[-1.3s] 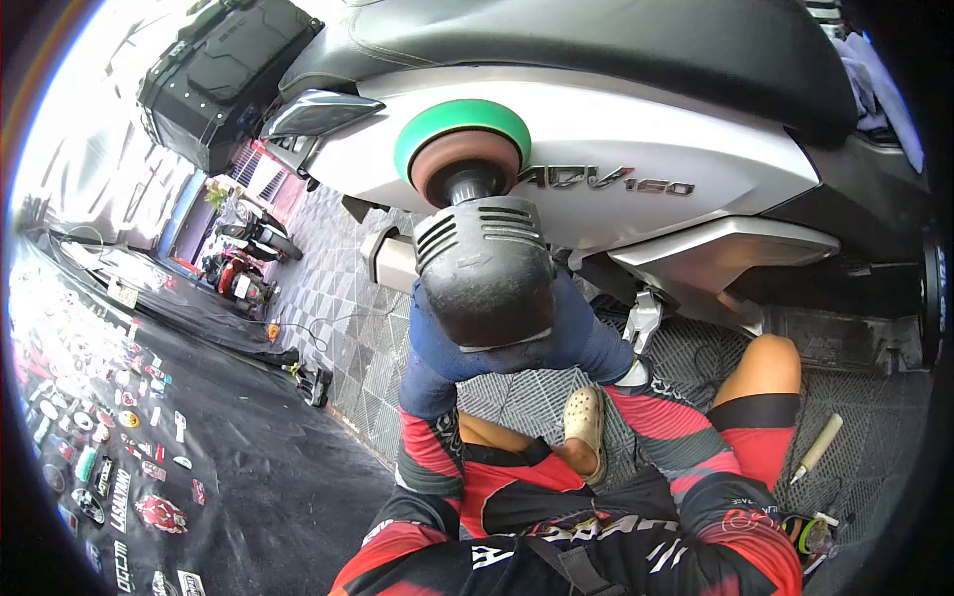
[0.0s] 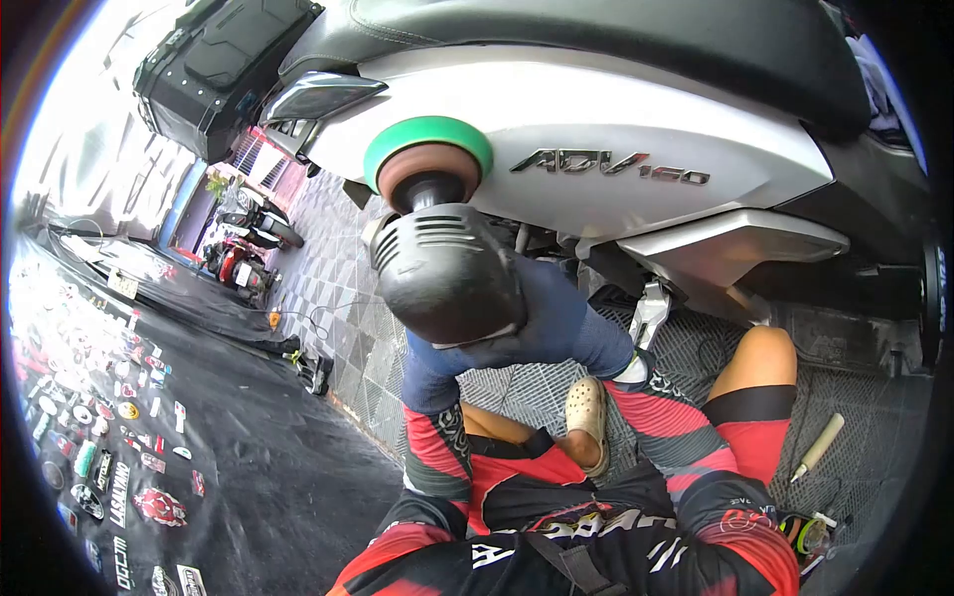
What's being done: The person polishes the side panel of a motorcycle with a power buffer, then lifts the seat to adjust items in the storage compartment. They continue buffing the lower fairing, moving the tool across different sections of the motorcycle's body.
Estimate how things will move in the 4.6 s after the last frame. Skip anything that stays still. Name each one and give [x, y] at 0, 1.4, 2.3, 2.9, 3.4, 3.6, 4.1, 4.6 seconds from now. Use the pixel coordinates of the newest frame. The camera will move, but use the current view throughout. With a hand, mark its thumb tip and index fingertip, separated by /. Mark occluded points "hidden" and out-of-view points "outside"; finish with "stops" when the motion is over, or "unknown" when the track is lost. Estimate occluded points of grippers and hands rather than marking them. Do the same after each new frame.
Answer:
black power buffer with green pad: [441, 250] [514, 216] [547, 219] [466, 233] [534, 203] [428, 225] [543, 201] [409, 228]
left hand: [500, 332]/[468, 255] [526, 326]/[474, 220] [520, 334]/[483, 223] [484, 338]/[453, 242] [507, 331]/[478, 208] [474, 311]/[443, 238] [544, 335]/[510, 219] [450, 325]/[426, 236]
right hand: [477, 358]/[468, 259] [481, 336]/[489, 267] [547, 254]/[558, 234] [479, 333]/[466, 261] [530, 311]/[526, 246] [444, 336]/[438, 245] [532, 310]/[537, 244] [434, 340]/[427, 255]

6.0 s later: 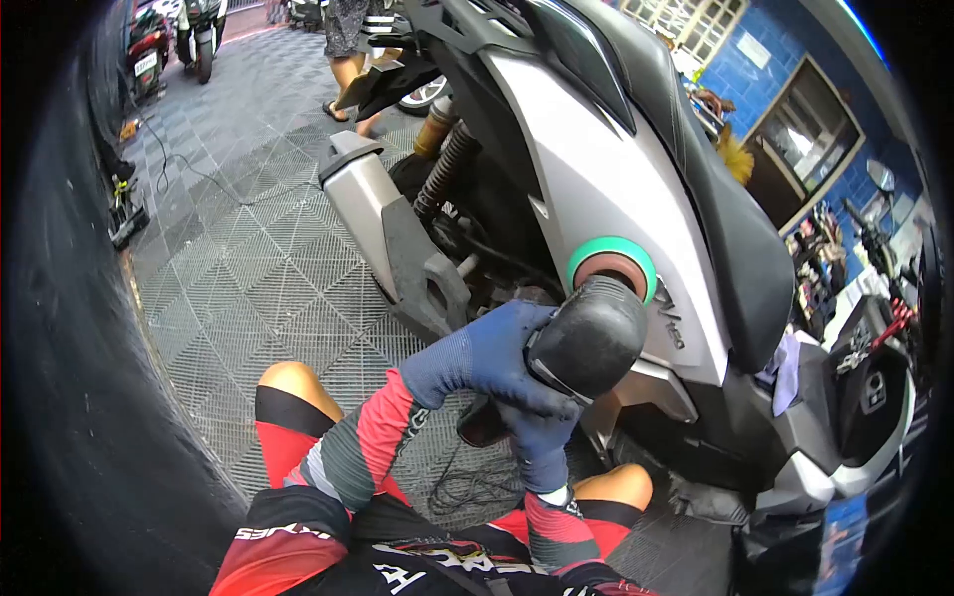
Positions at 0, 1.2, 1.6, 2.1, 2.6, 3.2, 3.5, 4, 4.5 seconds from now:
black power buffer with green pad: [593, 331] [586, 263] [600, 327] [600, 349] [574, 294] [582, 302] [579, 303] [599, 370] [597, 374]
left hand: [564, 407]/[581, 345] [593, 354]/[601, 282] [595, 420]/[618, 343] [590, 438]/[620, 357] [569, 403]/[590, 309] [574, 407]/[597, 317] [575, 402]/[596, 322] [588, 451]/[621, 402] [586, 447]/[616, 404]
right hand: [488, 394]/[523, 348] [560, 369]/[582, 304] [574, 404]/[613, 342] [567, 413]/[600, 361] [543, 381]/[594, 313] [549, 383]/[594, 314] [553, 384]/[594, 319] [573, 426]/[613, 365] [572, 426]/[610, 369]

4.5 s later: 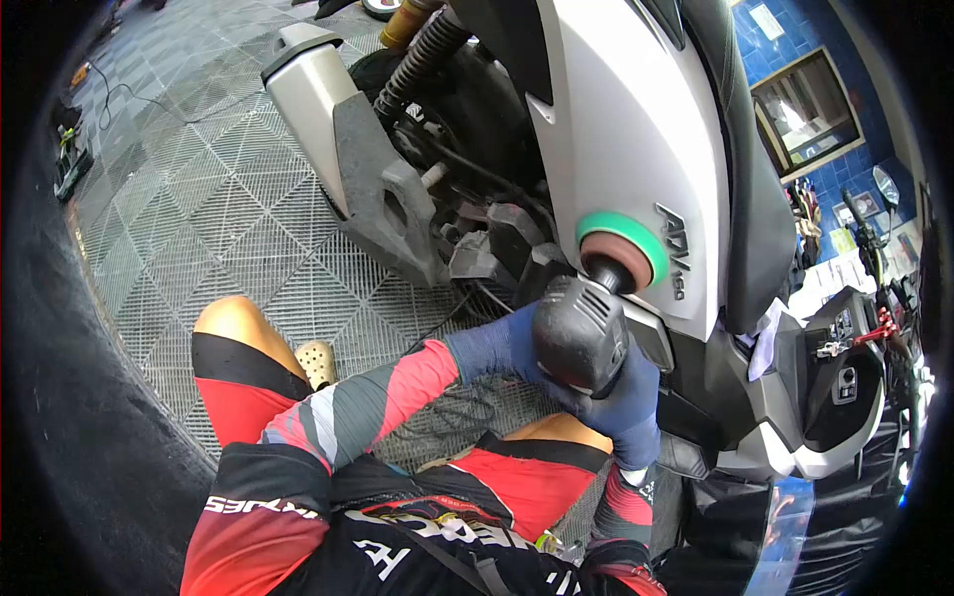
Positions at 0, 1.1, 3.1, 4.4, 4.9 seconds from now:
black power buffer with green pad: [587, 319] [598, 335] [606, 332] [561, 308] [526, 264]
right hand: [557, 379]/[604, 316] [567, 393]/[605, 332] [606, 432]/[615, 355] [571, 411]/[594, 333] [455, 361]/[486, 283]

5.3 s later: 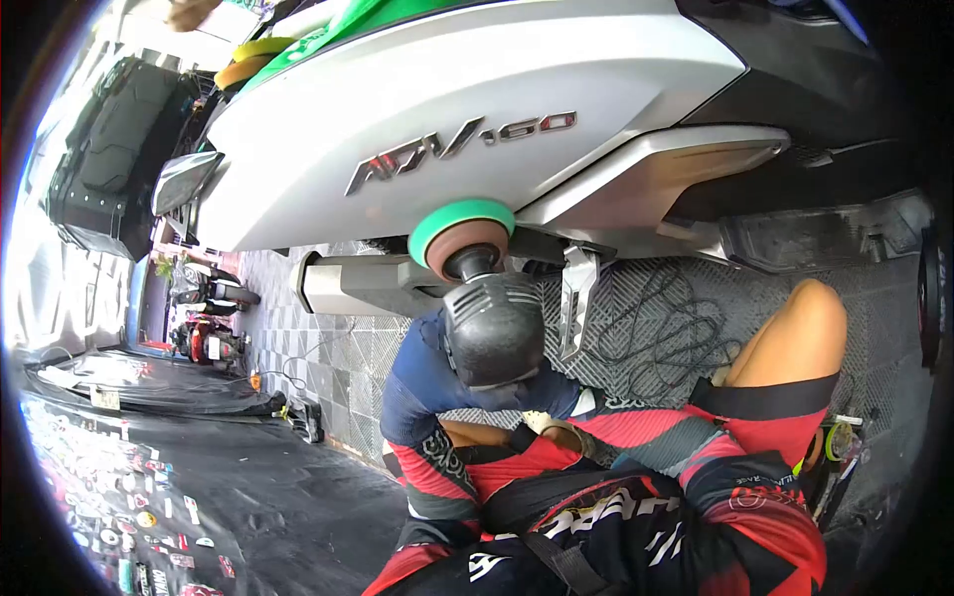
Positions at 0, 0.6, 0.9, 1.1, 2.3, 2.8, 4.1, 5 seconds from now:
black power buffer with green pad: [487, 310] [593, 248] [682, 207] [668, 187] [650, 247] [635, 220] [708, 145] [436, 169]
left hand: [516, 385]/[497, 308] [646, 391]/[603, 282] [745, 334]/[680, 231] [729, 312]/[657, 186] [681, 376]/[677, 308] [691, 344]/[701, 247] [746, 301]/[713, 172] [520, 356]/[464, 167]
right hand: [450, 377]/[449, 311] [538, 386]/[520, 294] [616, 380]/[624, 246] [614, 358]/[624, 229] [712, 388]/[667, 345] [733, 370]/[687, 338] [713, 290]/[718, 161] [562, 293]/[441, 121]

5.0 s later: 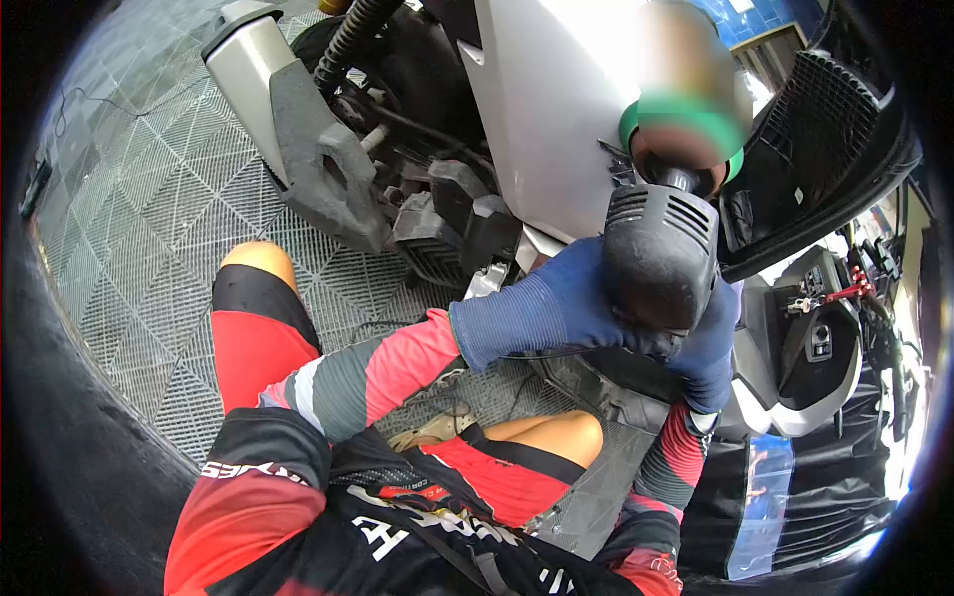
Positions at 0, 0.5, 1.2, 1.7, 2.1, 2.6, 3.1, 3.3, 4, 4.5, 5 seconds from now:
black power buffer with green pad: [665, 238] [671, 272] [683, 225] [619, 193] [694, 301] [715, 291] [732, 207] [723, 149] [721, 257] [710, 329] [628, 376]
left hand: [659, 349]/[673, 257] [661, 353]/[676, 290] [680, 346]/[694, 252] [653, 326]/[672, 232] [694, 378]/[664, 281] [746, 333]/[670, 275] [749, 278]/[698, 206] [730, 279]/[739, 217] [740, 312]/[692, 261] [723, 358]/[680, 311] [613, 443]/[626, 411]
right hand: [627, 326]/[677, 227] [622, 337]/[669, 266] [630, 328]/[685, 227] [632, 311]/[668, 193] [660, 379]/[652, 351] [730, 349]/[703, 317] [749, 299]/[706, 216] [763, 262]/[696, 165] [750, 315]/[707, 279] [734, 357]/[696, 345] [654, 395]/[617, 362]

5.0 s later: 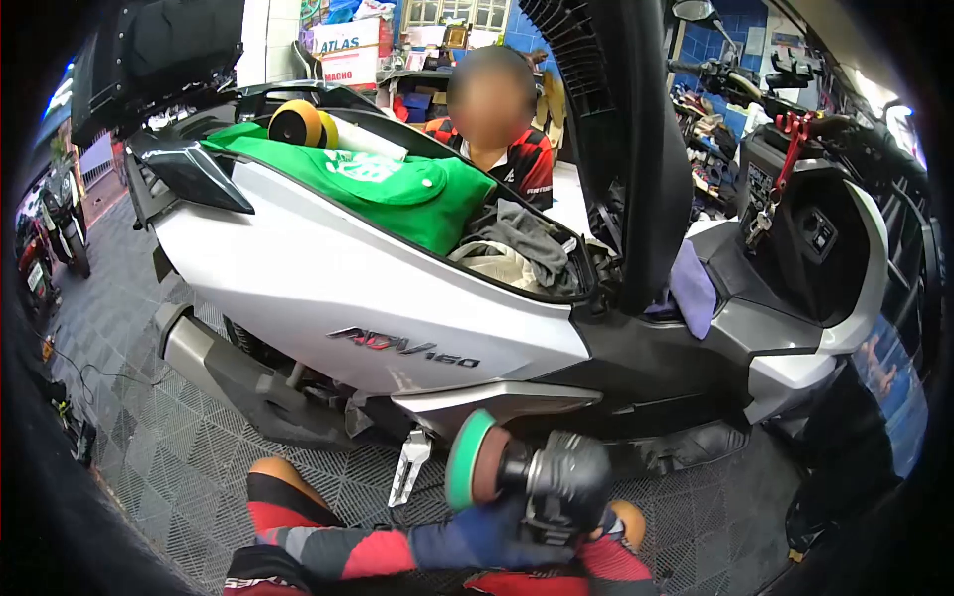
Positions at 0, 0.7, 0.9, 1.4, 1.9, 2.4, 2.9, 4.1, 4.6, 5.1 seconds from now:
black power buffer with green pad: [549, 477] [471, 487] [468, 517] [467, 514] [472, 507] [481, 504] [538, 492] [481, 427] [475, 417] [485, 426]
left hand: [562, 546]/[574, 506] [492, 545]/[515, 510] [473, 552]/[501, 522] [448, 546]/[472, 519] [448, 537]/[471, 512] [473, 558]/[496, 524] [525, 553]/[523, 476] [484, 479]/[498, 402] [490, 482]/[497, 393] [512, 481]/[514, 405]
right hand: [575, 488]/[537, 467] [502, 493]/[472, 476] [490, 499]/[462, 482] [483, 502]/[453, 484] [488, 489]/[454, 472] [516, 495]/[471, 461] [587, 531]/[524, 481] [525, 443]/[491, 415] [504, 437]/[490, 387] [507, 446]/[485, 399]

